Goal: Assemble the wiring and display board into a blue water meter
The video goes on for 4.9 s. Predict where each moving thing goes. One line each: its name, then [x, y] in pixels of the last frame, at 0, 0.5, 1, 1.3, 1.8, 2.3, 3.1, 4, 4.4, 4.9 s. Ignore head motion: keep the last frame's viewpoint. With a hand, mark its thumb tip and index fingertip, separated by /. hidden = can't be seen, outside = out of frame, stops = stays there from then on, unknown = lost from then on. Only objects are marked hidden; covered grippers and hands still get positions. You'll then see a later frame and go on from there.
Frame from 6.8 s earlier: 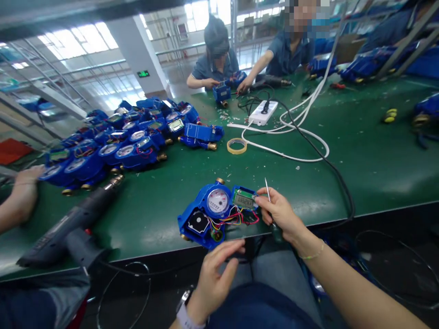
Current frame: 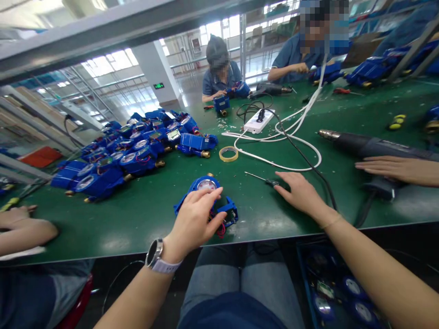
green LCD display board in blue holder: [228, 213] [222, 212] [200, 216] [202, 223] [202, 239] [208, 245] [205, 250] stops
green-handled screwdriver: [266, 181] [265, 192] [211, 203] [202, 204] [210, 211] [210, 219] [213, 215] [214, 217] [209, 216] [213, 216]
left hand: [222, 212]/[221, 191] [209, 207]/[204, 183] [179, 243]/[158, 212] [185, 241]/[170, 209] [193, 250]/[171, 221] [193, 256]/[181, 218] [191, 256]/[184, 216] stops
right hand: [273, 185]/[275, 176] [254, 203]/[258, 201] [193, 216]/[201, 213] [186, 219]/[193, 215] [206, 220]/[192, 204] [215, 221]/[204, 222] [212, 212]/[205, 216] [215, 216]/[197, 216] [217, 214]/[185, 217] [217, 217]/[187, 217]

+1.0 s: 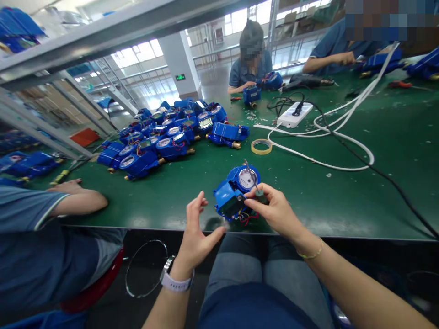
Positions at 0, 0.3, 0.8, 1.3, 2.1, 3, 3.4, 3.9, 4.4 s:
green LCD display board in blue holder: [230, 205] [231, 212] [230, 227] [237, 233] [233, 238] stops
green-handled screwdriver: [257, 190] [248, 191] [260, 198] [257, 206] [255, 203] stops
left hand: [226, 225]/[206, 193] [228, 225]/[221, 190] [236, 234]/[217, 203] [240, 239]/[226, 202] [236, 239]/[226, 201] stops
right hand: [244, 200]/[248, 199] [237, 202]/[241, 199] [258, 205]/[243, 188] [270, 207]/[254, 208] [259, 200]/[248, 203] [257, 204]/[239, 203] [259, 202]/[228, 201] [257, 206]/[228, 202] [252, 206]/[228, 204]

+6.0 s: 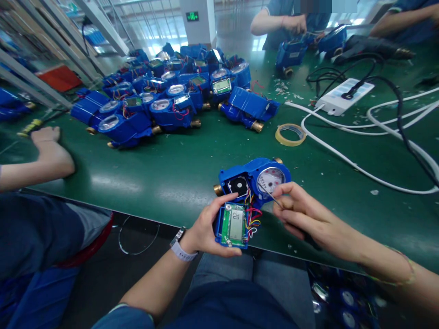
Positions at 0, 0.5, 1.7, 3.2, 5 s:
green-handled screwdriver: [289, 215] [284, 221] [273, 219] hidden hidden
left hand: [239, 260]/[234, 196] [244, 260]/[243, 203] [243, 259]/[245, 209] stops
right hand: [276, 207]/[269, 201] [309, 228]/[263, 219] [302, 222]/[257, 218] unknown

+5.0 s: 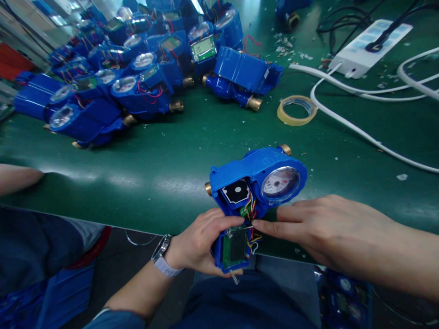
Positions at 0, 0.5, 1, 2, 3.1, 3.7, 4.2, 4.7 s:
green LCD display board in blue holder: [233, 249] [232, 249] [232, 249] [234, 246] [235, 243] [235, 245] [239, 246] [244, 245]
green-handled screwdriver: hidden [279, 226] [276, 224] [277, 224] [279, 226] [278, 226] [281, 229] [284, 233]
left hand: [243, 277]/[244, 220] [242, 278]/[244, 222] [242, 280]/[244, 224] [242, 277]/[245, 219] [246, 274]/[242, 215] [247, 273]/[243, 217] [253, 272]/[247, 218] [258, 265]/[250, 216]

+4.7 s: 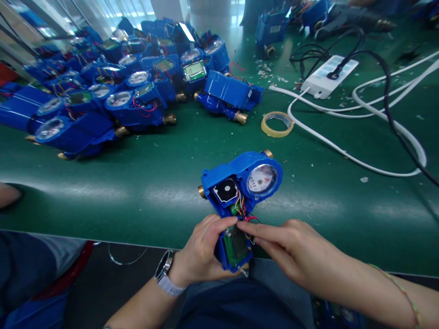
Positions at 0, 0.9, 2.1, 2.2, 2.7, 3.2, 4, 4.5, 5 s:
green-handled screwdriver: [270, 233] [291, 231] [285, 203] [284, 203] [277, 206] [293, 199] [279, 203] [306, 252] [304, 242]
left hand: [248, 266]/[239, 219] [240, 283]/[232, 215] [242, 273]/[234, 217] [241, 274]/[234, 218] [242, 273]/[234, 219] [241, 273]/[234, 217] [240, 274]/[234, 217] stops
right hand: [261, 236]/[236, 225] [284, 225]/[265, 220] [271, 218]/[253, 217] [272, 218]/[253, 216] [270, 216]/[250, 215] [273, 222]/[255, 219] [266, 216]/[247, 216] [293, 266]/[269, 240] [328, 244]/[290, 232]

